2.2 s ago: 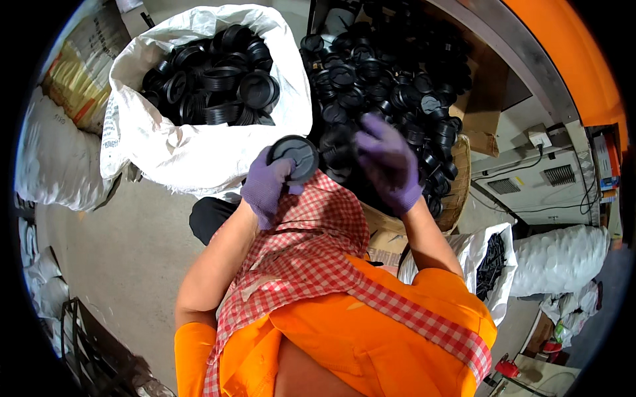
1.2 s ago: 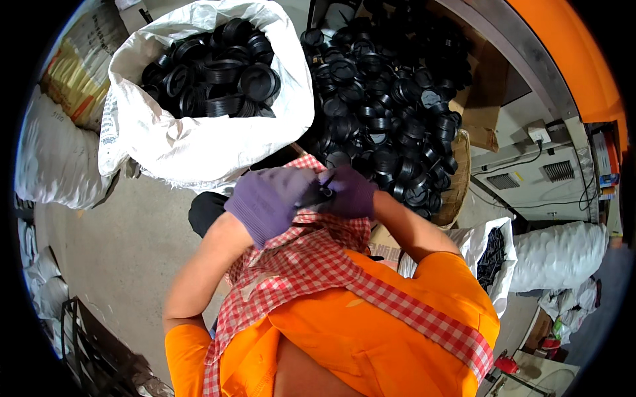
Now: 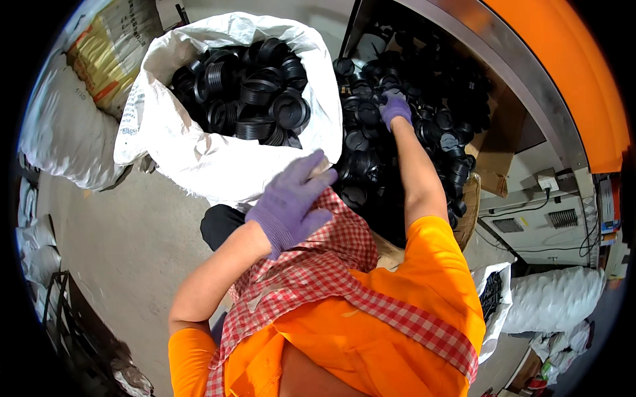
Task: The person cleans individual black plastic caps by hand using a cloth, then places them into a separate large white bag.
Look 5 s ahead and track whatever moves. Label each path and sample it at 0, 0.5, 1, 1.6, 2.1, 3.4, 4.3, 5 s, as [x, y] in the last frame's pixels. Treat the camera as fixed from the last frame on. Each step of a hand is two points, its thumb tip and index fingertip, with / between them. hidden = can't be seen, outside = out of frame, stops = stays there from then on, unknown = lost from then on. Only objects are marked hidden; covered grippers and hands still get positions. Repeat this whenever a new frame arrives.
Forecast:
black plastic cap: hidden [334, 206] [315, 234] [332, 200] hidden hidden hidden hidden
black plastic cap: hidden [371, 202] [358, 208] [343, 216] hidden hidden hidden hidden
black plastic cap: hidden hidden hidden hidden hidden [268, 191] [317, 174] hidden
black plastic cap: hidden hidden hidden hidden hidden [328, 227] [331, 195] hidden
bunch of thin black plastic sprues: [372, 191] [379, 204] [337, 231] [368, 169] hidden [367, 181] [355, 154] [511, 290]
left hand: [321, 214]/[331, 171] [332, 211]/[332, 198] [300, 229]/[320, 210] [333, 211]/[339, 172] [300, 153]/[298, 110] [259, 186]/[281, 158] [329, 204]/[345, 179] [159, 97]/[152, 85]
right hand: [381, 102]/[385, 93] [359, 205]/[360, 189] [336, 240]/[329, 234] [340, 166]/[337, 161] [376, 150]/[379, 138] [325, 218]/[319, 219] [349, 138]/[349, 131] [505, 276]/[515, 290]

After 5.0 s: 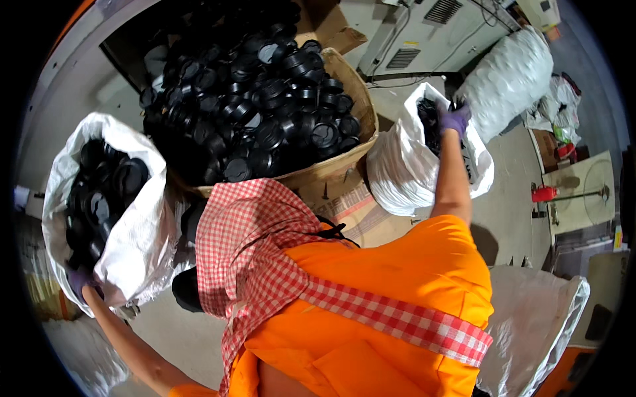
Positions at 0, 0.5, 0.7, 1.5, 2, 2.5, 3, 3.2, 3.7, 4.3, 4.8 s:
black plastic cap: hidden hidden hidden [174, 189] [212, 229] [186, 229] [196, 193] [99, 207] hidden hidden hidden
black plastic cap: hidden hidden hidden hidden hidden hidden hidden hidden [194, 179] [211, 220] [168, 221]
left hand: [79, 265]/[69, 264] [87, 256]/[78, 243] [133, 248]/[122, 231] [187, 197]/[180, 175] [210, 228]/[205, 208] [174, 241]/[174, 198] [209, 217]/[200, 185] [112, 208]/[76, 186] [187, 182]/[182, 166] [202, 223]/[191, 208] [197, 230]/[193, 211]
right hand: [437, 98]/[460, 100] [370, 69]/[374, 67] [285, 133]/[295, 118] [199, 208]/[194, 190] [225, 208]/[221, 202] [204, 169]/[214, 188] [233, 132]/[220, 130] [309, 82]/[318, 73] [215, 196]/[207, 187] [218, 229]/[209, 219] [187, 194]/[191, 203]

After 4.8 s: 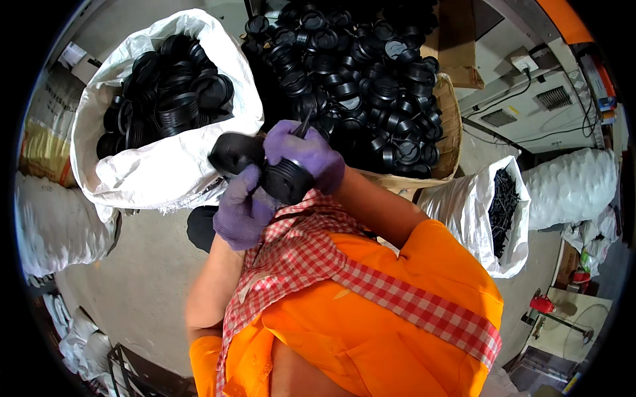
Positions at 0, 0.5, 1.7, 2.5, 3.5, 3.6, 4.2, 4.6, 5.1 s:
black plastic cap: hidden hidden [263, 160] [249, 168] [169, 72] [169, 72] hidden hidden hidden
black plastic cap: hidden hidden [296, 124] [316, 189] hidden hidden hidden hidden hidden
black plastic cap: hidden hidden hidden hidden hidden hidden [279, 156] [287, 175] [264, 170]
black plastic cap: hidden hidden hidden hidden hidden hidden [318, 139] [310, 154] [298, 177]
bunch of thin black plastic sprues: [303, 126] hidden hidden [302, 157] [317, 104] [317, 103] [315, 132] [313, 164] [296, 138]
left hand: [263, 180]/[267, 160] [261, 166]/[248, 140] [257, 160]/[269, 138] [236, 156]/[258, 153] [229, 117]/[216, 79] [250, 128]/[243, 91] [274, 153]/[279, 133] [284, 174]/[287, 146] [273, 190]/[272, 153]
right hand: [275, 142]/[274, 152] [299, 107]/[288, 98] [299, 156]/[294, 134] [294, 201]/[290, 201] [307, 106]/[305, 105] [305, 106]/[302, 105] [317, 148]/[313, 121] [293, 180]/[290, 167] [291, 147]/[278, 152]

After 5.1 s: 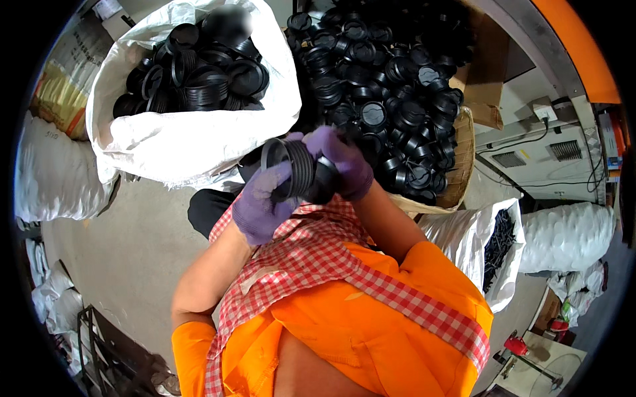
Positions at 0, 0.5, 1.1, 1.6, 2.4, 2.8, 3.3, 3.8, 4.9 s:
black plastic cap: [287, 168] [289, 152] hidden hidden hidden hidden hidden hidden hidden
black plastic cap: hidden hidden hidden [314, 140] [269, 185] [274, 159] hidden hidden hidden
black plastic cap: hidden hidden hidden [366, 119] [307, 198] hidden hidden hidden hidden
bunch of thin black plastic sprues: [321, 143] [309, 114] hidden hidden hidden hidden [385, 140] hidden [379, 147]
left hand: [293, 189]/[297, 153] [283, 165]/[292, 131] [228, 124]/[209, 78] [304, 140]/[308, 119] [270, 191]/[273, 154] [260, 172]/[284, 137] [304, 175]/[303, 144] [293, 162]/[298, 157] [290, 181]/[296, 154]
right hand: [319, 151]/[305, 153] [307, 98]/[299, 83] [350, 115]/[349, 106] [353, 142]/[345, 130] [299, 171]/[298, 174] [336, 131]/[332, 125] [377, 140]/[375, 132] [349, 169]/[343, 162] [357, 149]/[356, 126]

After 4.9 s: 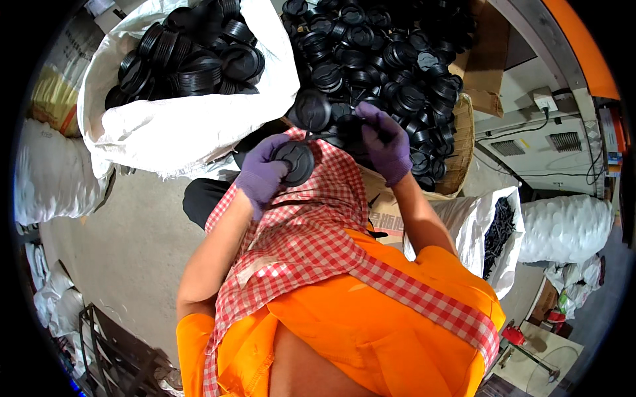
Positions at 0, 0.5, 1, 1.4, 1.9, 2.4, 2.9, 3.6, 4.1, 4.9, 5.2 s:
black plastic cap: [293, 163] [287, 185] [278, 187] [280, 188] [276, 176] [266, 168] [215, 146] [123, 63] hidden hidden hidden
black plastic cap: [310, 110] [305, 125] [298, 144] [313, 141] [317, 149] [322, 158] [327, 168] hidden hidden hidden hidden
black plastic cap: hidden hidden hidden hidden hidden hidden hidden hidden hidden [371, 110] [297, 133]
bunch of thin black plastic sprues: [378, 131] [317, 160] [328, 166] [324, 181] [310, 183] [299, 168] [353, 115] hidden hidden hidden hidden
left hand: [287, 167]/[292, 139] [284, 190]/[296, 158] [276, 188]/[278, 143] [273, 184]/[277, 149] [265, 181]/[270, 141] [260, 168]/[270, 135] [224, 157]/[232, 130] [133, 59]/[119, 36] [152, 84]/[135, 62] [324, 167]/[324, 122] [298, 135]/[296, 109]
right hand: [356, 133]/[354, 109] [317, 173]/[297, 148] [309, 180]/[295, 160] [312, 185]/[296, 166] [309, 186]/[300, 170] [287, 179]/[287, 162] [331, 133]/[314, 140] [512, 157]/[520, 151] [503, 175]/[506, 166] [392, 117]/[398, 122] [353, 134]/[354, 130]

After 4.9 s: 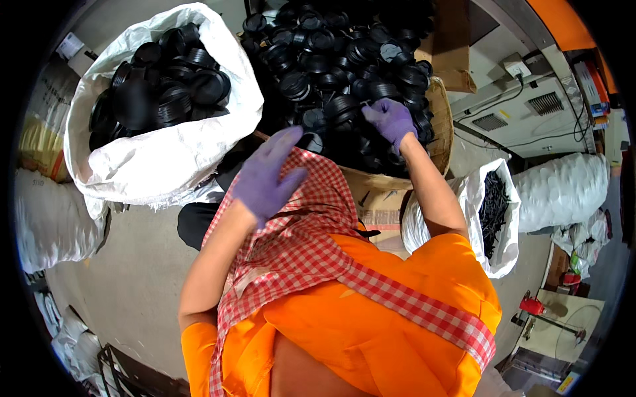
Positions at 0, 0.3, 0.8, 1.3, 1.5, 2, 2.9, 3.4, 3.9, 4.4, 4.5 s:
black plastic cap: [343, 111] [272, 145] [279, 183] [283, 178] [180, 99] hidden hidden hidden hidden hidden hidden
black plastic cap: hidden [322, 123] [308, 151] [292, 183] hidden hidden hidden hidden hidden hidden hidden
black plastic cap: hidden hidden hidden hidden hidden [342, 103] [282, 185] [290, 182] hidden hidden hidden
black plastic cap: hidden hidden hidden hidden hidden hidden hidden hidden hidden [331, 96] [306, 105]
left hand: [301, 173]/[294, 130] [272, 147]/[267, 123] [262, 179]/[269, 162] [266, 183]/[277, 147] [176, 117]/[169, 75] [296, 152]/[285, 112] [270, 186]/[272, 166] [278, 181]/[284, 148] [183, 91]/[160, 47] [228, 102]/[211, 58] [285, 132]/[258, 84]
right hand: [364, 114]/[372, 118] [325, 137]/[326, 133] [294, 197]/[295, 194] [296, 135]/[289, 128] [370, 120]/[371, 109] [366, 120]/[365, 110] [295, 190]/[295, 185] [297, 135]/[298, 122] [404, 145]/[402, 138] [380, 107]/[375, 99] [360, 109]/[356, 98]

